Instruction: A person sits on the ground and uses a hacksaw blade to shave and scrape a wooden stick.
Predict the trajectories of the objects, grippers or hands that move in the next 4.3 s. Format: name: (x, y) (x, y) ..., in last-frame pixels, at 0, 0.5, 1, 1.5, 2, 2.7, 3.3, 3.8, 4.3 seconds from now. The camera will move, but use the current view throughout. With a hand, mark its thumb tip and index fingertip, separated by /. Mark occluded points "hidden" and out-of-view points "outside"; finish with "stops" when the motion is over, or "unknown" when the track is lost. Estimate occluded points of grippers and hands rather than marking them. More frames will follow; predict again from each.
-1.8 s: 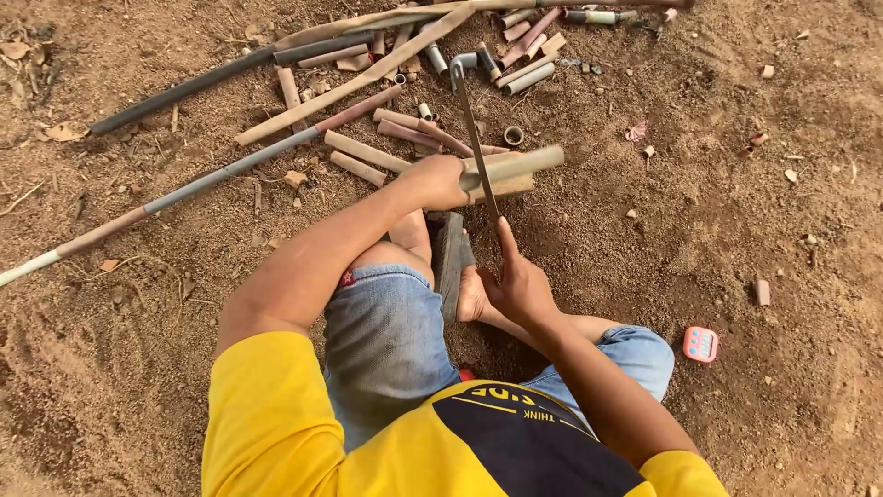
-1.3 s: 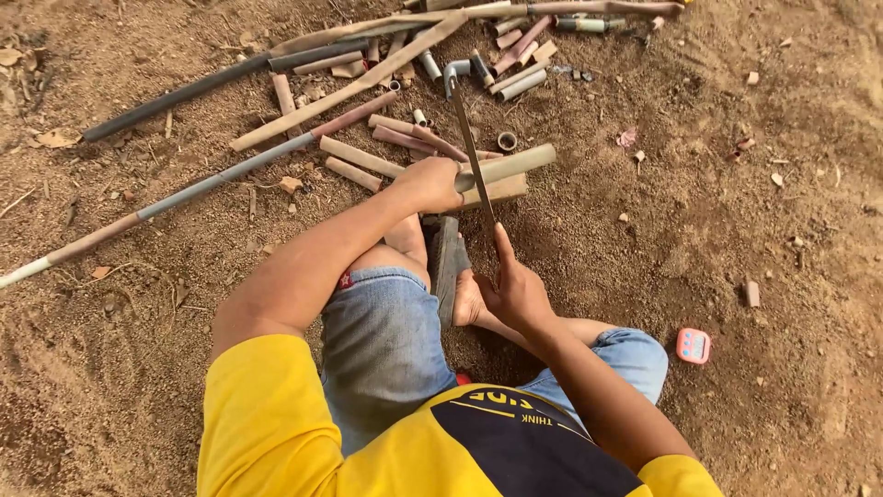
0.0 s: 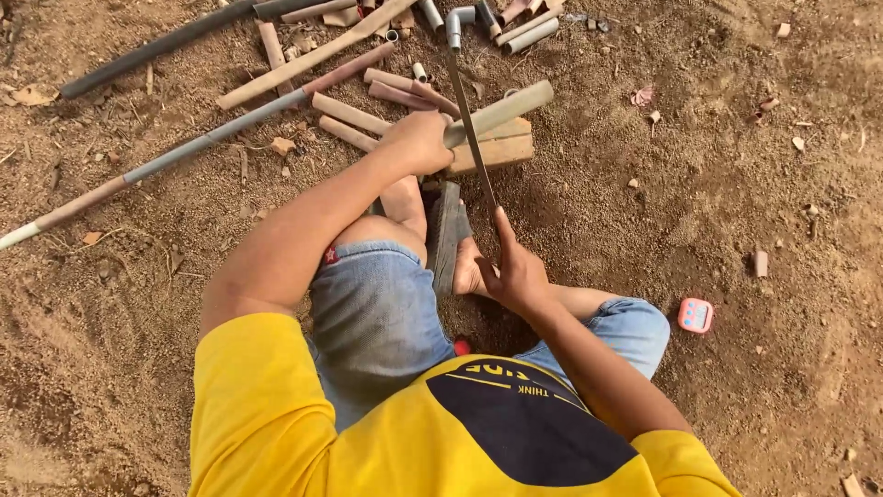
gray-green tubular stick: (466, 128) (472, 136) (468, 139) (468, 141) (458, 152) (456, 130) (461, 133) (460, 136) (463, 140)
long hacksaw blade with black handle: (475, 149) (473, 126) (468, 121) (473, 137) (464, 137) (471, 160) (476, 160) (478, 173) (475, 165)
right hand: (481, 262)/(503, 205) (479, 247)/(503, 185) (477, 245)/(499, 183) (477, 253)/(500, 193) (474, 253)/(493, 194) (478, 266)/(498, 211) (486, 273)/(506, 217) stops

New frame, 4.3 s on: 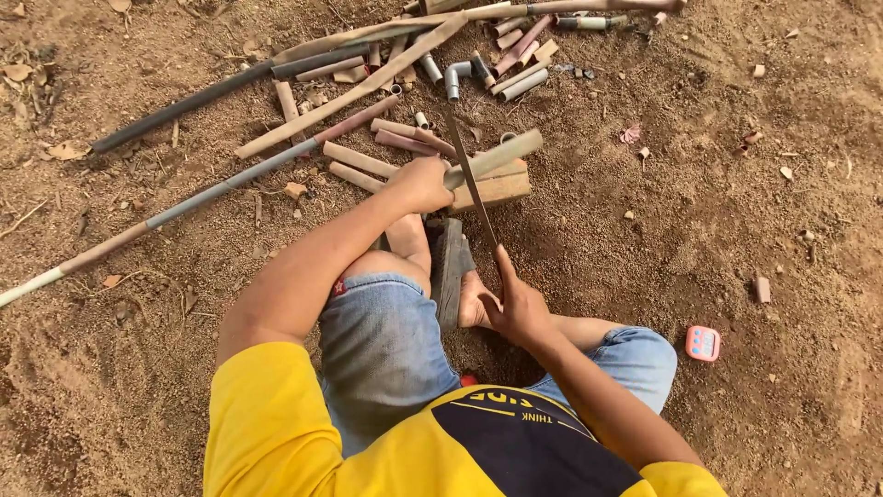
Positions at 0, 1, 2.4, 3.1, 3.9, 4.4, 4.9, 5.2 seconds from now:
gray-green tubular stick: (462, 173) (466, 166) (458, 174) (461, 179) (433, 140) (419, 146) (441, 157) (459, 183)
long hacksaw blade with black handle: (475, 195) (520, 161) (477, 202) (467, 173) (460, 189) (462, 201) (461, 204) (471, 199)
left hand: (453, 194)/(442, 189) (455, 187)/(447, 174) (442, 191)/(435, 187) (445, 196)/(434, 189) (427, 161)/(415, 146) (423, 164)/(415, 145) (435, 185)/(423, 170) (444, 206)/(432, 198)
right hand: (483, 301)/(502, 245) (515, 262)/(539, 215) (503, 282)/(502, 264) (496, 263)/(492, 246) (499, 292)/(503, 265) (489, 286)/(496, 254) (498, 302)/(503, 273) (495, 283)/(495, 264)

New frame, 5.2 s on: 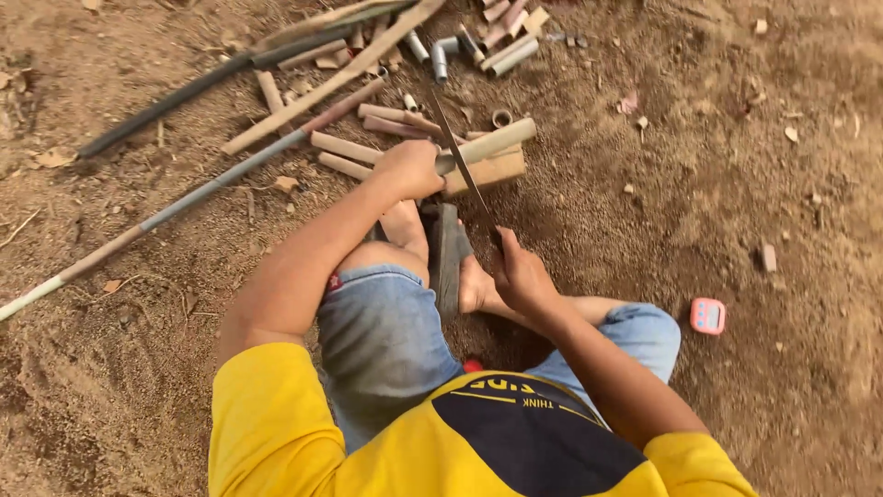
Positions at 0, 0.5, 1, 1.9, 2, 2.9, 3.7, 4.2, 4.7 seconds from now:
gray-green tubular stick: (453, 157) (453, 162) (455, 158) (455, 163) (454, 161) (459, 169) (449, 146) (447, 133) (452, 142)
long hacksaw blade with black handle: (466, 173) (465, 162) (468, 164) (468, 165) (467, 166) (469, 164) (478, 189) (478, 181) (482, 188)
left hand: (438, 183)/(427, 175) (447, 177)/(429, 175) (443, 179)/(431, 173) (449, 185)/(435, 175) (445, 182)/(434, 173) (454, 191)/(436, 179) (435, 171)/(430, 163) (435, 158)/(430, 148) (439, 166)/(429, 159)
right hand: (497, 257)/(496, 237) (501, 250)/(497, 230) (501, 248)/(497, 229) (503, 250)/(500, 232) (503, 253)/(498, 233) (506, 249)/(500, 231) (512, 274)/(508, 254) (516, 270)/(511, 250) (515, 273)/(515, 254)

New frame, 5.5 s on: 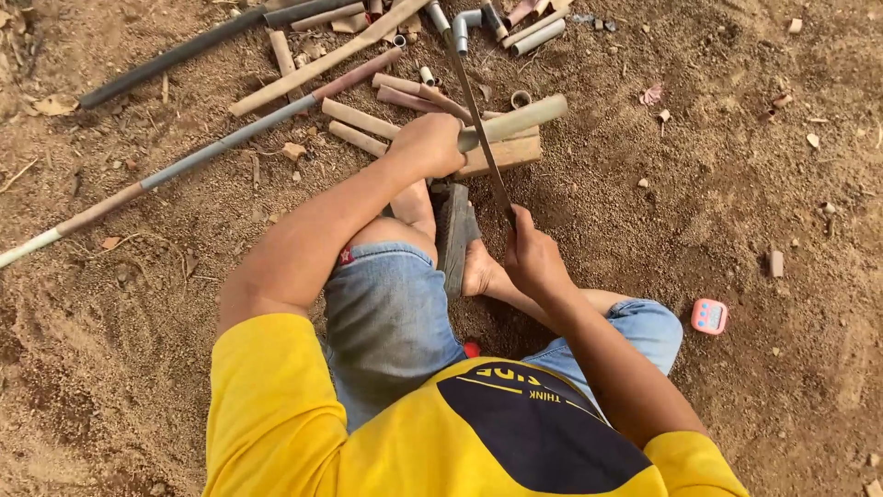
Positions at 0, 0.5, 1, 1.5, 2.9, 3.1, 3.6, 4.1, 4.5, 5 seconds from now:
gray-green tubular stick: (477, 135) (478, 131) (475, 133) (476, 133) (461, 151) (453, 163) (538, 202) (530, 186) (547, 195) (551, 187)
long hacksaw blade with black handle: (484, 139) (483, 132) (483, 141) (486, 144) (579, 39) (537, 46) (694, 96) (668, 123) (698, 121) (713, 102)
left hand: (459, 157)/(452, 147) (454, 158)/(449, 151) (451, 159)/(446, 146) (460, 162)/(446, 147) (481, 170)/(444, 156) (471, 182)/(443, 153) (559, 309)/(554, 288) (417, 359)/(455, 314) (256, 225)/(295, 202) outside/(17, 205)
right hand: (512, 234)/(509, 215) (515, 233)/(516, 206) (511, 235)/(514, 210) (513, 238)/(513, 212) (537, 174)/(548, 155) (553, 190)/(533, 166) (605, 173)/(604, 168) (599, 162)/(599, 157) (626, 167)/(618, 169) (632, 157)/(624, 156)

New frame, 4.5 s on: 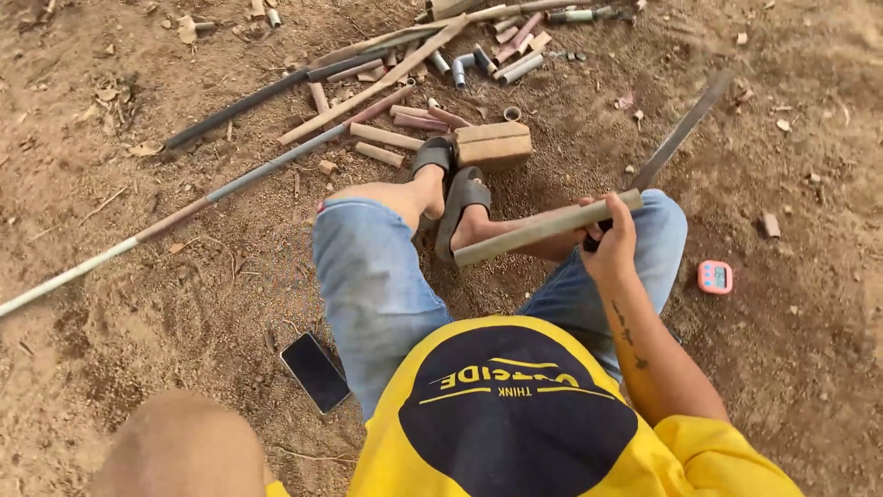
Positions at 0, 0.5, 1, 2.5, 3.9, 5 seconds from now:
gray-green tubular stick: (549, 228) (549, 218) (551, 248) (536, 289) (509, 268) (424, 268)
long hacksaw blade with black handle: (671, 144) (674, 124) (655, 174) (625, 208) (560, 211) (434, 261)
tan rectangular block: (493, 145) (493, 145) (493, 145) (466, 219) (461, 243) (461, 243)
left hand: (291, 251)/(317, 230) (103, 207)/(145, 186) (343, 175)/(322, 136) (455, 247)/(454, 202) (486, 299)/(480, 281) (422, 280)/(413, 276)
right hand: (615, 192)/(611, 196) (615, 181)/(610, 183) (626, 218)/(616, 219) (605, 262)/(593, 261) (547, 234)/(536, 239) (482, 335)/(475, 300)

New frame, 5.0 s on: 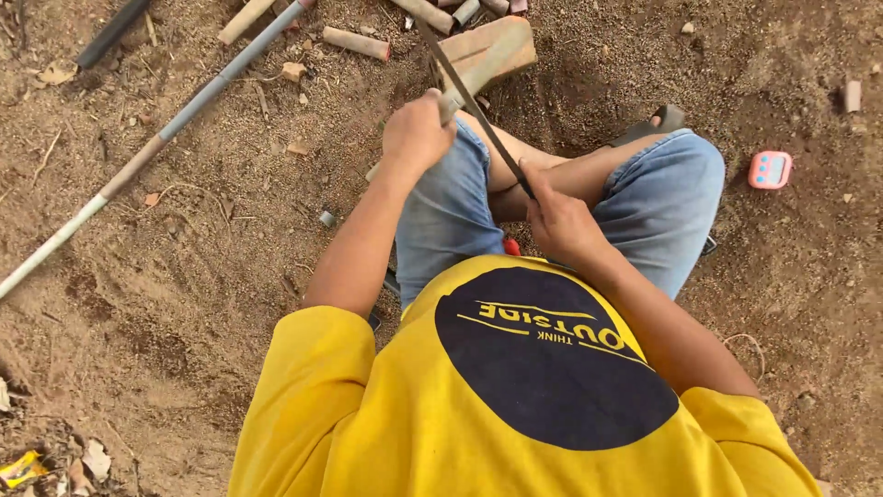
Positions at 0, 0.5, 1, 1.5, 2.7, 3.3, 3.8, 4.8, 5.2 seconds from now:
gray-green tubular stick: (448, 105) (436, 95) (429, 113) (435, 113) (427, 100) (426, 96) (427, 98) (436, 109) (438, 109)
long hacksaw blade with black handle: (472, 106) (469, 130) (464, 138) (453, 123) (444, 99) (450, 105) (450, 105) (461, 122) (448, 104)
left hand: (447, 123)/(433, 116) (428, 119)/(424, 117) (425, 133)/(427, 130) (428, 132)/(429, 130) (419, 114)/(416, 114) (422, 116)/(415, 114) (424, 116)/(419, 115) (427, 126)/(427, 123) (429, 124)/(430, 122)
right hand: (534, 209)/(528, 165) (537, 213)/(514, 165) (530, 215)/(511, 169) (514, 205)/(498, 157) (499, 176)/(481, 124) (518, 194)/(496, 145) (501, 194)/(494, 140) (511, 191)/(501, 146) (498, 172)/(488, 128)

